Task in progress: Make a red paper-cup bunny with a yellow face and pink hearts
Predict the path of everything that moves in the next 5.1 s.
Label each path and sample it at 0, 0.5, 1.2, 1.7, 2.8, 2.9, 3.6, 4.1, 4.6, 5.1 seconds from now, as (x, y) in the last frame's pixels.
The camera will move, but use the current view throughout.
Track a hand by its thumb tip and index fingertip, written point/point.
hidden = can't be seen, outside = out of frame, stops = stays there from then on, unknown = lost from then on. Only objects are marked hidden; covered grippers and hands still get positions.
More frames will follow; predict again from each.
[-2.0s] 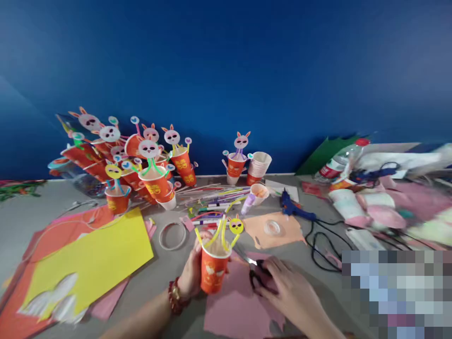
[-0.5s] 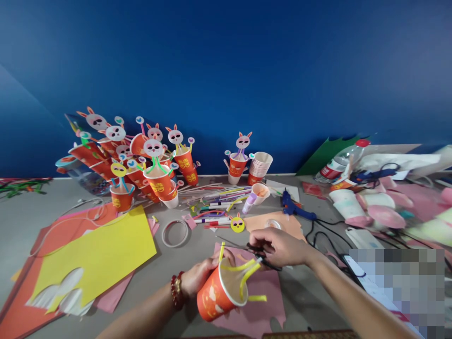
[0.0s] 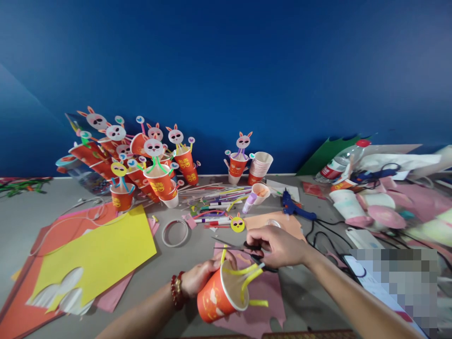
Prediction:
right hand: (260, 261)/(256, 253) (258, 260)/(258, 253) (259, 259)/(258, 255) (261, 260)/(262, 253) (259, 262)/(264, 252) (259, 261)/(264, 253) (258, 263)/(261, 255) (257, 266)/(264, 254) (257, 263)/(265, 252) (256, 261)/(265, 251)

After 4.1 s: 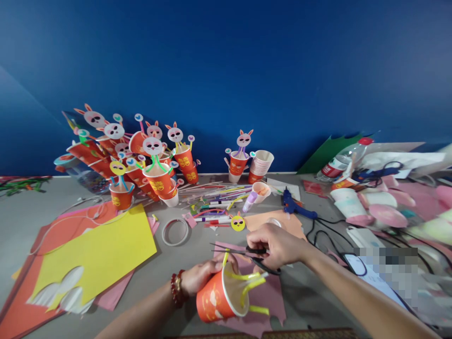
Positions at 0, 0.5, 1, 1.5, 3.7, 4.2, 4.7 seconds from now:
red paper cup with yellow straws: (220, 297) (220, 296) (220, 295) (221, 285) (222, 274) stops
black-handled scissors: (247, 252) (247, 252) (251, 249) (254, 243) (266, 259) stops
left hand: (224, 264)/(231, 272) (224, 264)/(232, 272) (224, 264)/(232, 272) (218, 254)/(227, 262) (215, 248)/(231, 247) unknown
right hand: (257, 266)/(265, 254) (258, 262)/(266, 252) (256, 260)/(265, 250) (248, 249)/(260, 245) (231, 248)/(231, 248) stops

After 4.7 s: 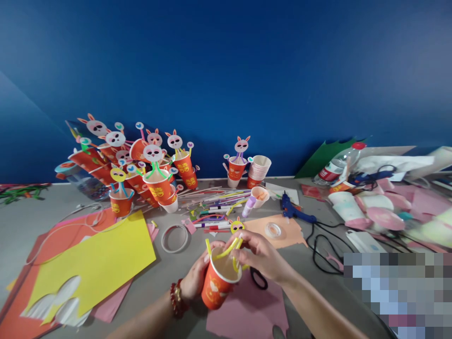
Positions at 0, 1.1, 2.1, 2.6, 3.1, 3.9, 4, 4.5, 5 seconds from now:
red paper cup with yellow straws: (220, 279) (218, 274) (222, 263) (220, 260) (221, 262) (221, 263) (221, 263) (220, 260) (220, 267)
left hand: (213, 252)/(229, 251) (207, 250)/(224, 242) (207, 257)/(214, 239) (214, 278)/(208, 245) (219, 283)/(210, 253) (215, 286)/(213, 251) (214, 285)/(213, 250) (210, 268)/(210, 242) unknown
right hand: (232, 251)/(232, 252) (227, 284)/(230, 245) (234, 269)/(245, 232) (226, 276)/(222, 271) (228, 286)/(224, 286) (226, 289)/(222, 287) (227, 289)/(222, 288) (231, 283)/(225, 273) (241, 254)/(231, 235)

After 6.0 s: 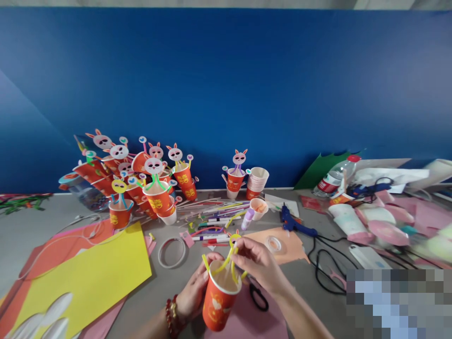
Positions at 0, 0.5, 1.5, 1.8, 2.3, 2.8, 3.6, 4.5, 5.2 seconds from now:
red paper cup with yellow straws: (221, 296) (222, 299) (221, 299) (221, 299) (220, 300) (221, 305) (221, 304) (203, 251) (208, 268)
left hand: (212, 270)/(221, 263) (213, 273)/(221, 268) (212, 274)/(222, 267) (212, 276)/(222, 267) (210, 278)/(222, 269) (208, 303)/(220, 275) (207, 299)/(220, 273) (193, 239)/(210, 239) (195, 248)/(216, 250)
right hand: (231, 254)/(236, 257) (231, 256)/(239, 260) (230, 256)/(241, 265) (230, 254)/(243, 266) (232, 258)/(239, 267) (239, 286)/(233, 284) (234, 286)/(233, 290) (213, 280)/(207, 286) (214, 287)/(214, 294)

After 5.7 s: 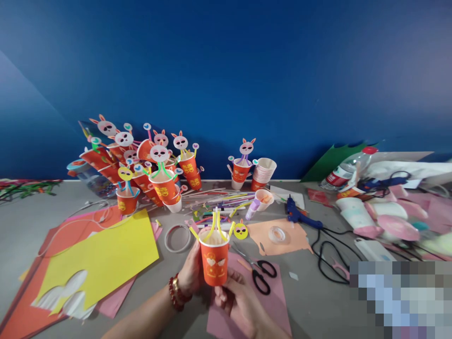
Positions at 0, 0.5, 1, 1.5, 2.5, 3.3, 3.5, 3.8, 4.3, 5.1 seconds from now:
red paper cup with yellow straws: (215, 257) (215, 258) (215, 259) (216, 267) (222, 274) (221, 273) (221, 272) (221, 272) (219, 270) (218, 265)
left hand: (202, 237)/(221, 239) (202, 238)/(223, 243) (202, 238)/(223, 245) (204, 246)/(222, 239) (210, 258)/(223, 247) (207, 256)/(221, 246) (207, 254)/(221, 246) (209, 254)/(223, 245) (207, 249)/(223, 243) (203, 249)/(216, 230)
right hand: (219, 275)/(220, 280) (219, 275)/(220, 281) (218, 275)/(216, 280) (251, 245)/(247, 243) (232, 245)/(233, 251) (235, 245)/(233, 247) (236, 246)/(231, 246) (230, 247)/(230, 248) (233, 245)/(228, 240) (218, 283)/(219, 238)

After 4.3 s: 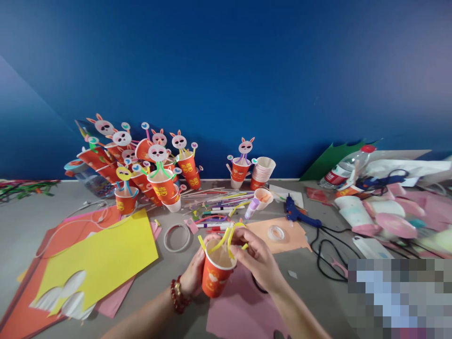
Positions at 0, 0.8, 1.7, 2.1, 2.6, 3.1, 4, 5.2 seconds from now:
red paper cup with yellow straws: (218, 269) (218, 264) (224, 247) (224, 246) (228, 251) (234, 246) stops
left hand: (206, 249)/(222, 242) (202, 248)/(215, 229) (205, 240)/(208, 235) (212, 238)/(214, 231) (216, 237)/(220, 236) (221, 231)/(225, 228) (219, 231)/(221, 230) (218, 225)/(221, 229)
right hand: (232, 244)/(227, 239) (218, 282)/(219, 238) (222, 258)/(230, 228) (225, 253)/(231, 225) (227, 257)/(235, 230) (228, 250)/(241, 224) (223, 251)/(239, 224) (226, 252)/(242, 220)

